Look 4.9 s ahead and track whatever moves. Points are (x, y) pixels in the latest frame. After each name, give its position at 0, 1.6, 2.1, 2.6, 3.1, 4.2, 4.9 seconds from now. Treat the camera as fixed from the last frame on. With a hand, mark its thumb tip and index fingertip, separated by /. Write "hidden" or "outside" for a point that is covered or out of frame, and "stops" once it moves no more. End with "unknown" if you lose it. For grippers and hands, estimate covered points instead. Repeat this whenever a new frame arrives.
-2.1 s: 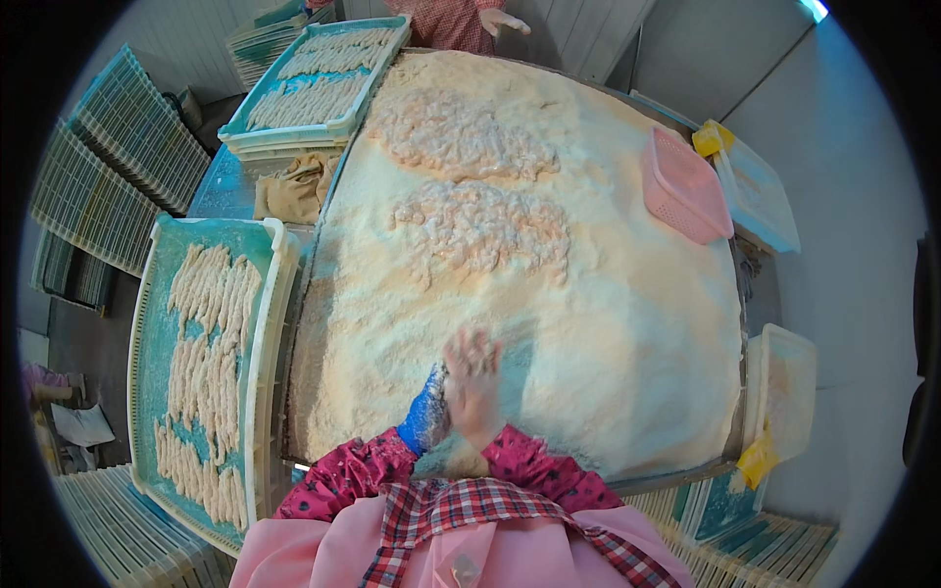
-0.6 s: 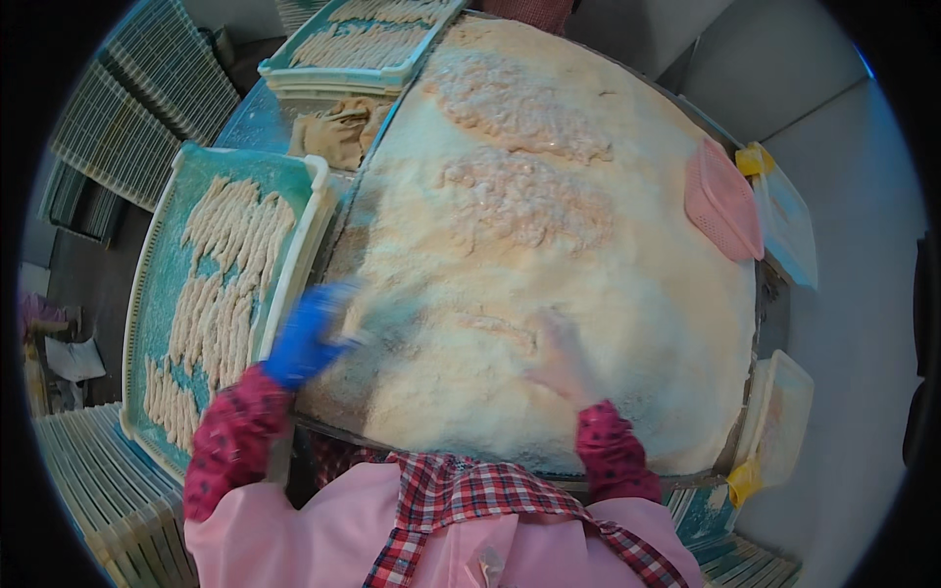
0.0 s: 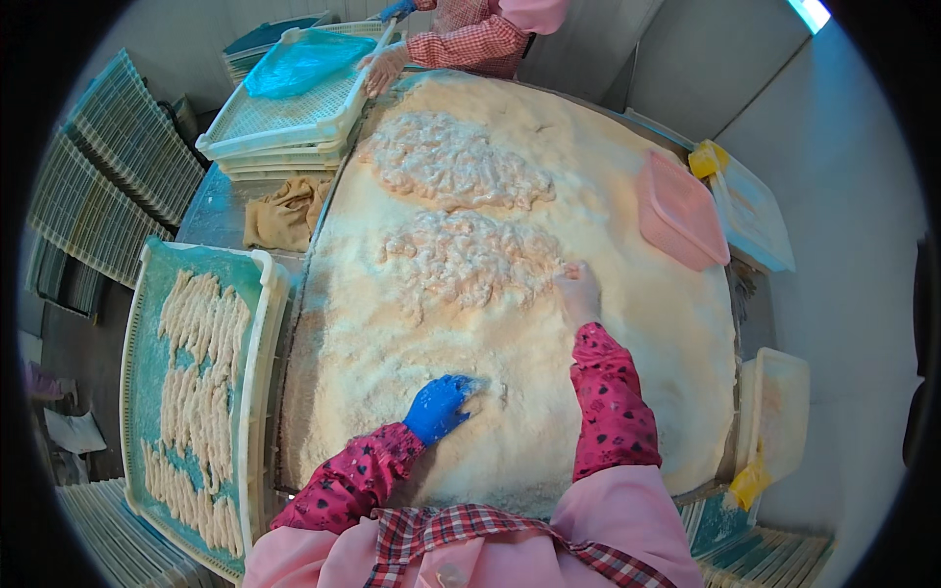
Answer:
flour-coated chicken strip: (473, 394) (417, 429) (141, 391) (167, 365) hidden hidden hidden
flour-coated chicken strips: hidden hidden hidden hidden (455, 439) (433, 380) (408, 412)
left hand: (474, 411)/(482, 385) (394, 410)/(420, 403) (121, 380)/(134, 369) (165, 359)/(166, 341) (407, 429)/(411, 394) (434, 387)/(440, 373) (413, 420)/(412, 404)
right hand: (558, 274)/(566, 268) (428, 429)/(423, 385) (446, 425)/(434, 411) (417, 354)/(408, 344) (467, 413)/(455, 403) (515, 347)/(514, 340) (509, 380)/(499, 369)

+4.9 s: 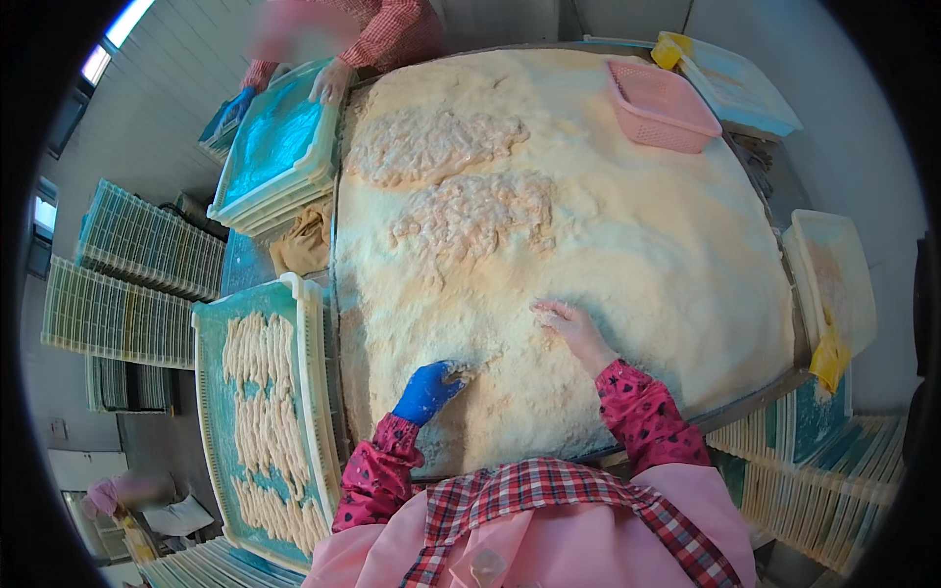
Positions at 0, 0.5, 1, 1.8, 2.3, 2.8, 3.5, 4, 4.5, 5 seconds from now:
flour-coated chicken strips: (462, 373) (472, 359) (484, 369) (472, 364) (398, 393) (419, 385) (433, 379) (451, 358) (466, 349) (472, 363)
left hand: (467, 379)/(464, 365) (469, 347)/(479, 339) (476, 358)/(491, 330) (439, 349)/(464, 335) (373, 377)/(381, 360) (388, 370)/(397, 344) (405, 363)/(419, 340) (437, 345)/(440, 312) (482, 392)/(478, 324) (459, 357)/(446, 327)
right hand: (549, 316)/(538, 309) (593, 307)/(590, 300) (491, 363)/(485, 333) (498, 303)/(516, 264) (506, 321)/(505, 313) (512, 343)/(510, 326) (523, 341)/(520, 327) (470, 384)/(457, 355) (484, 408)/(486, 332) (485, 370)/(484, 308)

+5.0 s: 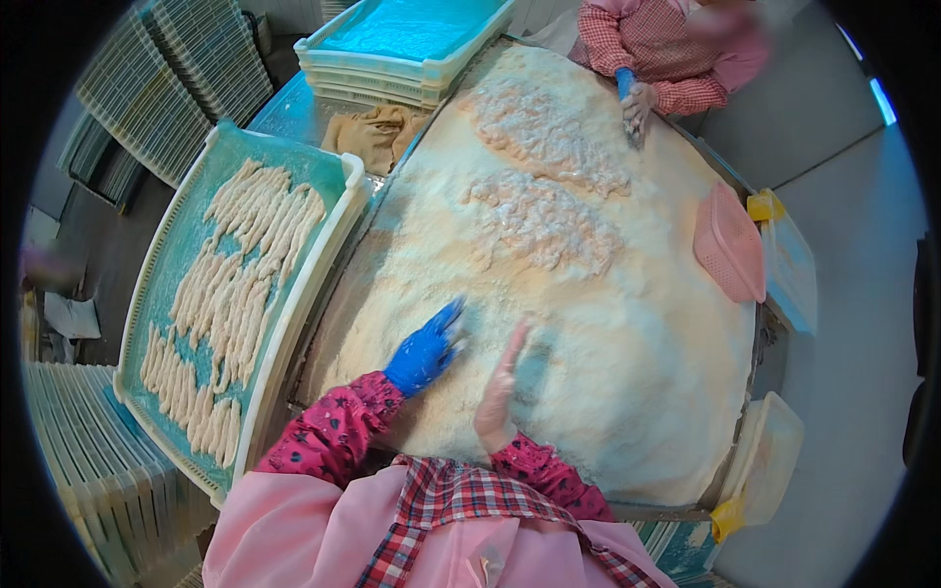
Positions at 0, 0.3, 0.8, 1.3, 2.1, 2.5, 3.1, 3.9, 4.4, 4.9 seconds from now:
flour-coated chicken strips: (483, 359) (472, 362) (488, 319) (500, 333) (128, 340) hidden hidden hidden hidden hidden
flour-coated chicken strips: hidden hidden hidden hidden hidden hidden (497, 328) (457, 341) (460, 304) (488, 317)
left hand: (465, 343)/(467, 307) (474, 342)/(484, 318) (494, 362)/(504, 298) (494, 389)/(502, 320) (125, 335)/(132, 327) (130, 329)/(131, 322) (495, 349)/(500, 322) (459, 358)/(464, 332) (462, 305)/(468, 291) (485, 337)/(494, 318)
right hand: (510, 379)/(529, 320) (513, 365)/(534, 325) (491, 391)/(508, 324) (484, 395)/(518, 324) (580, 215)/(579, 207) (584, 226)/(587, 220) (561, 343)/(577, 324) (571, 365)/(581, 349) (566, 325)/(569, 312) (548, 388)/(548, 376)

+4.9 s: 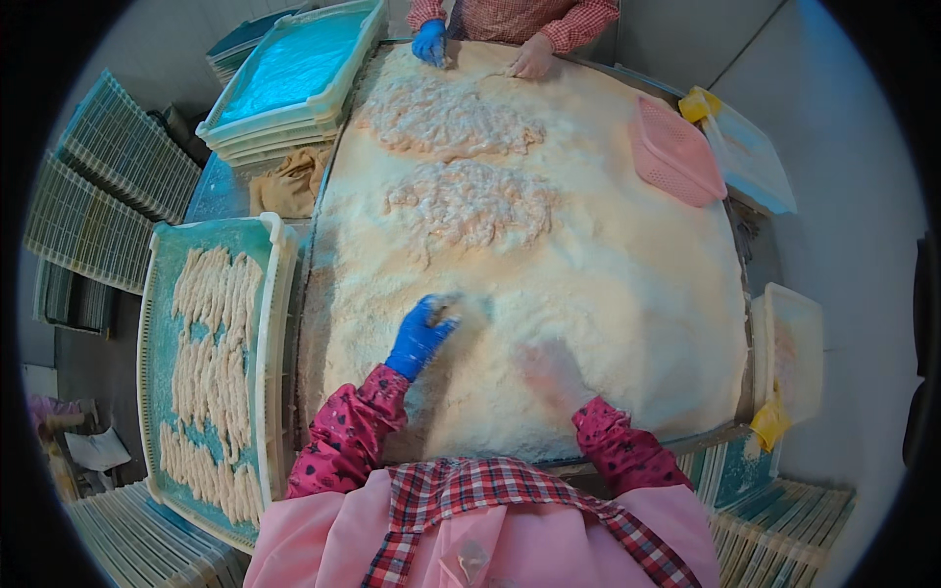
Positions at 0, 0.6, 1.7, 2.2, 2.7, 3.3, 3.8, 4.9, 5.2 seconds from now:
flour-coated chicken strips: (447, 310) (460, 351) (437, 355) (440, 340) (432, 340) (449, 360) (454, 355) (183, 279) hidden
left hand: (451, 329)/(453, 309) (455, 345)/(443, 326) (418, 325)/(438, 310) (433, 317)/(425, 285) (422, 369)/(428, 310) (462, 354)/(462, 322) (453, 403)/(455, 322) (155, 258)/(159, 257) (166, 262)/(172, 254)
right hand: (534, 358)/(530, 346) (524, 339)/(513, 325) (500, 336)/(491, 329) (444, 368)/(448, 322) (428, 396)/(437, 320) (466, 373)/(485, 312) (455, 381)/(479, 316) (521, 192)/(525, 184) (522, 201)/(529, 194)

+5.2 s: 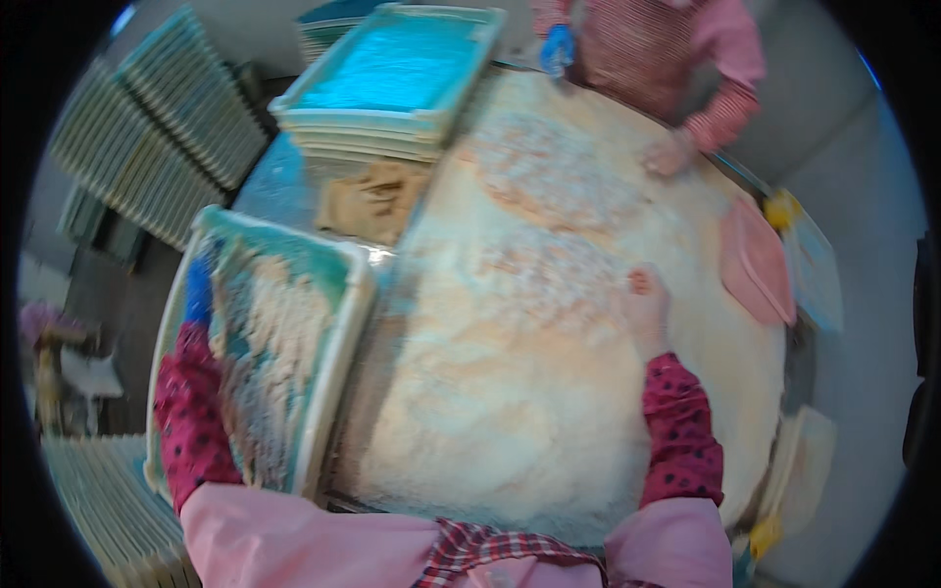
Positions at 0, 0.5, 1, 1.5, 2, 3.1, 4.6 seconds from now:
flour-coated chicken strips: hidden (517, 421) (501, 431) (504, 402) (493, 424) (530, 451) hidden
left hand: (206, 248)/(215, 237) (480, 402)/(489, 382) (502, 444)/(510, 425) (497, 409)/(501, 396) (489, 440)/(506, 414) (519, 428)/(529, 416) (402, 409)/(404, 367)
right hand: (615, 294)/(623, 288) (583, 415)/(583, 393) (637, 303)/(640, 292) (570, 433)/(577, 411) (572, 453)/(576, 433) (536, 437)/(554, 399) (574, 427)/(582, 402)

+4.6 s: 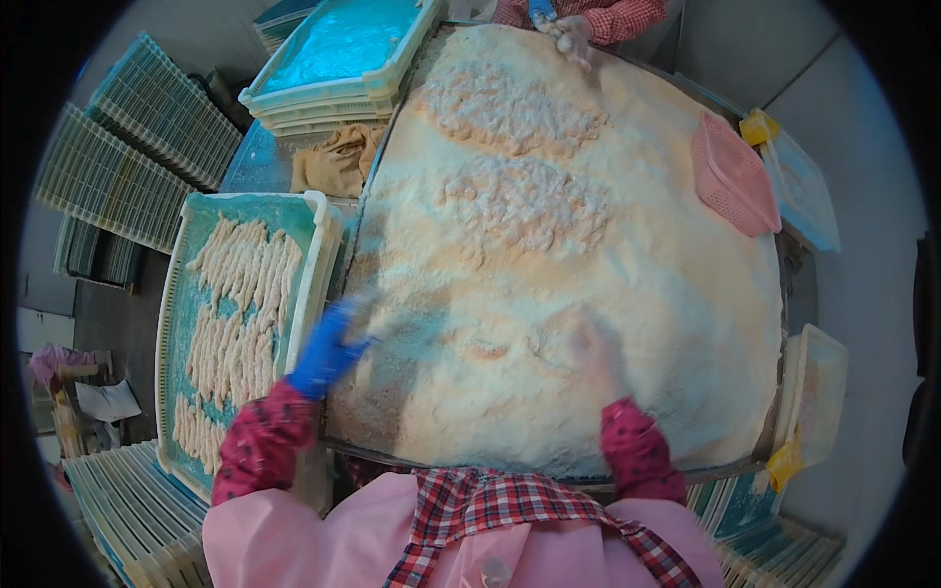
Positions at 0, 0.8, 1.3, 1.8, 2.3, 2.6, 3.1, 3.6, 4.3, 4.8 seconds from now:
flour-coated chicken strips: (488, 350) (483, 338) (505, 378) (469, 356) (171, 314) (192, 328) hidden hidden hidden hidden
flour-coated chicken strips: hidden hidden hidden hidden hidden hidden (476, 347) (475, 346) (456, 342) (478, 336)
left hand: (373, 340)/(372, 300) (488, 344)/(497, 334) (468, 357)/(499, 323) (442, 334)/(474, 320) (156, 316)/(168, 297) (172, 322)/(183, 311) (482, 365)/(483, 334) (478, 363)/(488, 345) (457, 331)/(462, 322) (449, 328)/(472, 308)
right hand: (558, 348)/(563, 322) (542, 358)/(537, 345) (488, 377)/(488, 342) (512, 302)/(536, 258) (599, 213)/(600, 205) (585, 252)/(576, 240) (572, 300)/(583, 275) (575, 258)/(581, 242) (558, 355)/(554, 339) (490, 367)/(484, 354)

